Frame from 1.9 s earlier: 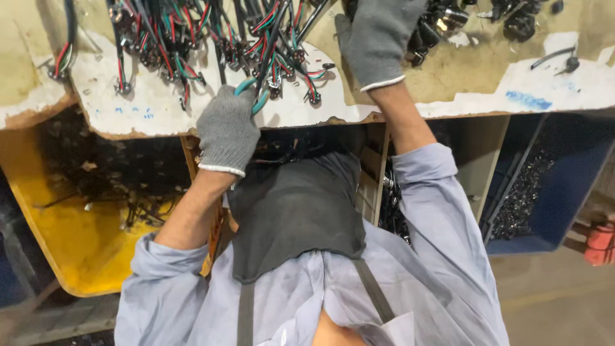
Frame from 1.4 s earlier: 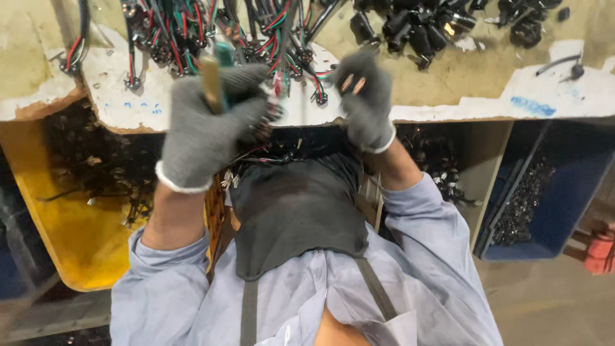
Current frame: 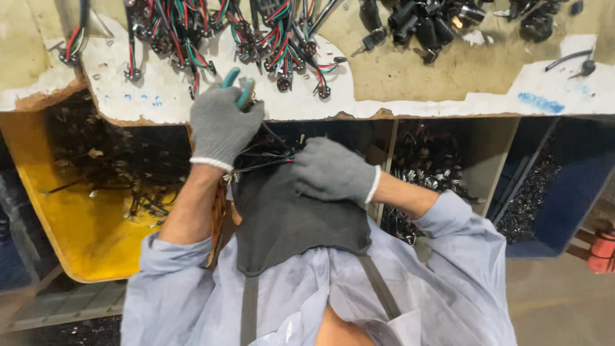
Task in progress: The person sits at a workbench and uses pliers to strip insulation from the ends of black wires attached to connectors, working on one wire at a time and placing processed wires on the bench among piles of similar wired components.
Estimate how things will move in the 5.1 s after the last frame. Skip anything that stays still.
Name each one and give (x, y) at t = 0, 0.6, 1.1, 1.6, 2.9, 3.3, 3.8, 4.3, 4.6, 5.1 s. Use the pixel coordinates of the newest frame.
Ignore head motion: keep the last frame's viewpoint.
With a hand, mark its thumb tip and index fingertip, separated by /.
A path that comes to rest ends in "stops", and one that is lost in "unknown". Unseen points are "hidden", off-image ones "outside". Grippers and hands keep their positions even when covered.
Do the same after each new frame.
teal-handled pliers: (238, 88) (236, 44) (247, 91) (254, 121) (251, 82) (254, 83) (178, 88) (220, 75) (234, 80) (275, 108)
black cable with colored leads: hidden (273, 53) (262, 40) (279, 57) hidden hidden hidden hidden hidden hidden
black cable with colored leads: hidden hidden hidden hidden hidden outside outside (289, 9) (273, 4) (299, 58)
black switch housing: hidden (385, 17) (352, 96) (323, 133) hidden hidden hidden hidden hidden hidden
black switch housing: hidden hidden hidden hidden hidden (421, 8) (357, 52) (370, 56) (378, 58) (321, 129)
left hand: (260, 108)/(241, 111) (270, 54)/(250, 46) (250, 103)/(253, 93) (286, 132)/(286, 105) (278, 88)/(272, 79) (266, 101)/(258, 90) (232, 101)/(225, 72) (260, 92)/(257, 63) (267, 84)/(271, 51) (309, 120)/(312, 95)
right hand: (299, 188)/(306, 174) (375, 25)/(393, 15) (332, 83)/(347, 79) (303, 148)/(315, 119) (404, 43)/(399, 24) (415, 11)/outside (329, 57)/(358, 46) (358, 53)/(370, 29) (349, 73)/(374, 34) (302, 154)/(297, 106)

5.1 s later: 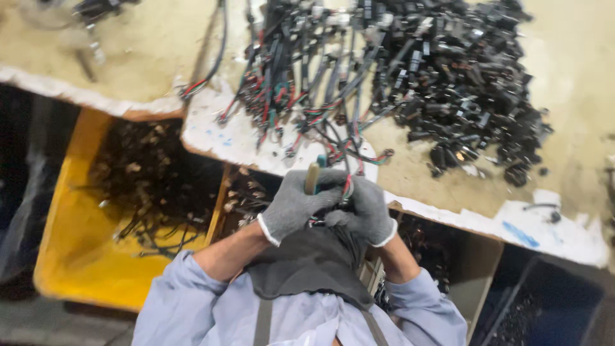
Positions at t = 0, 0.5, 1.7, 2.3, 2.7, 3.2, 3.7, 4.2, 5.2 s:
teal-handled pliers: (315, 178) (292, 188) (285, 155) (259, 166) (313, 188) (329, 307) (272, 130) (307, 157) (209, 182)
black cable with colored leads: (344, 149) (324, 157) hidden hidden hidden hidden hidden hidden hidden
black cable with colored leads: hidden hidden (301, 113) (307, 145) (328, 144) (268, 203) hidden hidden hidden
black cable with colored leads: hidden hidden hidden hidden hidden hidden hidden (322, 120) (314, 165)
black switch housing: hidden hidden (408, 140) (333, 202) (336, 210) hidden hidden hidden hidden
black switch housing: hidden hidden hidden hidden hidden hidden (437, 167) (452, 179) (317, 223)
left hand: (340, 193)/(345, 177) (308, 205)/(318, 208) (288, 168)/(288, 157) (296, 186)/(296, 168) (309, 188)/(314, 178) (336, 279)/(335, 271) (302, 151)/(303, 145) (307, 166)/(306, 155) (293, 216)/(290, 212)
right hand: (325, 220)/(331, 181) (314, 226)/(317, 198) (411, 142)/(411, 133) (321, 205)/(334, 193) (315, 224)/(329, 200) (308, 251)/(304, 233) (412, 171)/(431, 164) (429, 162)/(441, 162) (306, 227)/(315, 216)

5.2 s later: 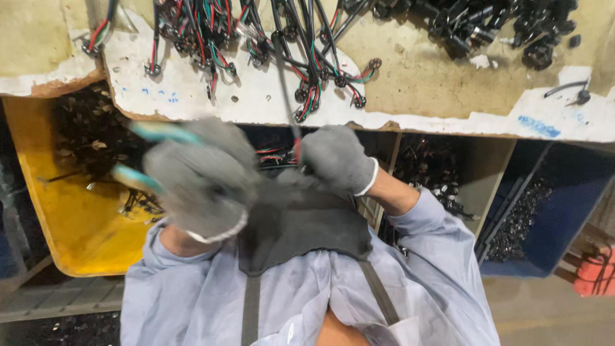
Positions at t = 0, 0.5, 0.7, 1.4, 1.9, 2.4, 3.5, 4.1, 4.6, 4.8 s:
teal-handled pliers: (149, 159) (300, 103) (286, 105) (256, 79) (231, 131) (231, 128) (302, 104) (298, 112) (226, 185) (328, 292)
black cable with colored leads: hidden (310, 46) (304, 48) (294, 38) (284, 72) (319, 84) hidden hidden hidden hidden
black cable with colored leads: hidden hidden hidden hidden hidden hidden (301, 45) (331, 67) (292, 103) (260, 146)
black switch housing: hidden hidden hidden (397, 72) (328, 148) (329, 153) hidden hidden hidden hidden
black switch housing: hidden hidden hidden hidden hidden hidden hidden (348, 140) (308, 174) hidden
left hand: (269, 172)/(263, 168) (309, 124)/(305, 110) (293, 110)/(291, 98) (279, 91)/(275, 71) (286, 144)/(285, 114) (274, 146)/(281, 125) (303, 115)/(306, 99) (321, 135)/(324, 110) (292, 196)/(300, 185) (336, 240)/(345, 236)
right hand: (294, 172)/(302, 157) (300, 197)/(298, 173) (356, 64)/(374, 54) (373, 80)/(376, 80) (310, 174)/(320, 137) (308, 175)/(319, 142) unknown

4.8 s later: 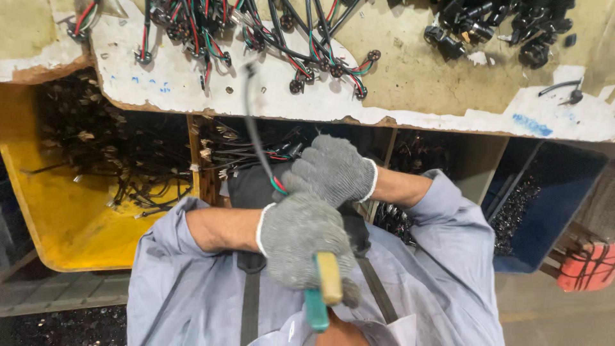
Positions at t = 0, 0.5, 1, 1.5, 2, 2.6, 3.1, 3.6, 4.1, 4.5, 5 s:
teal-handled pliers: (323, 288) (280, 59) (269, 83) (274, 88) (297, 122) (324, 208) (320, 126) (244, 8) (290, 85) (271, 76) (235, 77)
black cable with colored leads: hidden hidden (319, 54) (322, 50) (339, 82) (305, 91) (372, 28) (266, 138) hidden hidden hidden
black cable with colored leads: hidden hidden hidden hidden hidden hidden hidden hidden (315, 37) (303, 27) (290, 49)
black switch housing: hidden hidden (445, 41) (350, 122) (329, 149) (369, 119) (406, 91) hidden hidden hidden hidden
black switch housing: hidden hidden hidden hidden hidden hidden hidden hidden (445, 45) (453, 79) (336, 127)
left hand: (332, 237)/(341, 232) (296, 87)/(286, 68) (270, 95)/(273, 87) (265, 107)/(278, 86) (318, 139)/(325, 115) (335, 202)/(340, 179) (327, 139)/(305, 134) (272, 18)/(257, 40) (275, 86)/(281, 81) (266, 87)/(277, 73) (279, 107)/(280, 82)
right hand: (295, 190)/(299, 175) (379, 9)/(400, 1) (464, 23)/(472, 4) (326, 124)/(341, 115) (305, 171)/(308, 127) (310, 157)/(312, 144) (388, 105)/(390, 79) (295, 182)/(288, 173) (437, 67)/(456, 49) (437, 76)/(460, 70) (327, 122)/(340, 110)

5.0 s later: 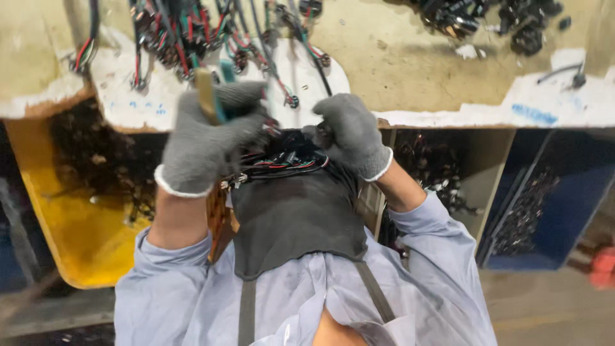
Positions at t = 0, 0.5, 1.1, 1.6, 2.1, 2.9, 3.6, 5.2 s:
teal-handled pliers: (217, 94) (281, 131) (279, 108) (258, 89) (226, 101) (309, 294) (226, 35) (267, 92)
black cable with colored leads: (267, 62) (315, 78) (209, 138) hidden hidden hidden hidden hidden
black cable with colored leads: hidden hidden hidden (262, 32) (262, 49) (234, 162) hidden hidden
black cable with colored leads: (320, 72) (320, 72) (320, 72) (320, 72) (320, 72) (320, 72) (313, 52) hidden
black cable with colored leads: hidden hidden hidden hidden hidden hidden (289, 4) (285, 39)
black switch housing: (324, 133) (321, 147) hidden hidden hidden hidden hidden hidden
pile of black switch housings: (476, 13) (476, 13) (476, 13) (476, 13) (476, 13) (476, 13) (476, 13) (375, 13)
left hand: (262, 119)/(263, 95) (300, 139)/(300, 116) (308, 127)/(291, 126) (271, 102)/(265, 91) (274, 118)/(272, 94) (313, 233)/(322, 206) (250, 42)/(249, 46) (266, 103)/(273, 86)
right hand: (315, 128)/(326, 116) (303, 172)/(314, 137) (293, 207)/(283, 181) outside (326, 107)/(333, 96) (296, 187)/(290, 175) (325, 90)/(336, 89) outside

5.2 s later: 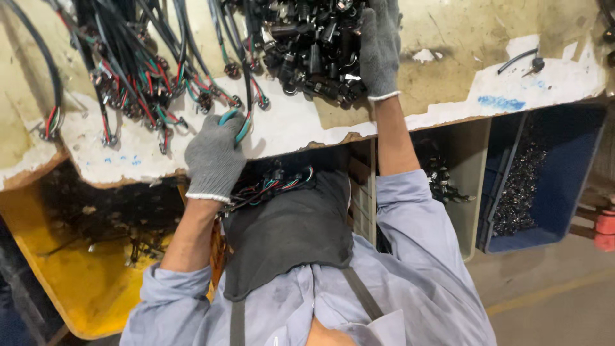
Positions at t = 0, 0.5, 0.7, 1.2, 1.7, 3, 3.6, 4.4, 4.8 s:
teal-handled pliers: (236, 124) (238, 115) (201, 122) (228, 127) (205, 133) (258, 93) (259, 105) (227, 171) (239, 178)
black cable with colored leads: (245, 72) (243, 55) (238, 71) (248, 81) (244, 86) hidden hidden hidden hidden
black cable with colored leads: hidden hidden hidden hidden hidden hidden (241, 60) (249, 116) (252, 126)
black switch housing: hidden hidden (339, 90) (362, 99) (383, 106) hidden hidden hidden hidden
black switch housing: hidden hidden hidden hidden hidden hidden (365, 68) (293, 181) (288, 189)
pile of black switch housings: (317, 46) (296, 59) stops
left hand: (237, 135)/(242, 117) (251, 129)/(241, 106) (228, 134)/(224, 110) (238, 137)/(237, 120) (235, 145)/(231, 125) (269, 107)/(253, 101) (275, 125)/(255, 113) (260, 181)/(255, 163) (264, 194)/(256, 181)
right hand: (366, 1)/outside (311, 98)/(323, 84) (325, 97)/(339, 83) (518, 44)/(592, 30) (363, 105)/(377, 91) (276, 195)/(268, 176) (347, 80)/(353, 57) (276, 208)/(280, 173) (270, 219)/(269, 181)

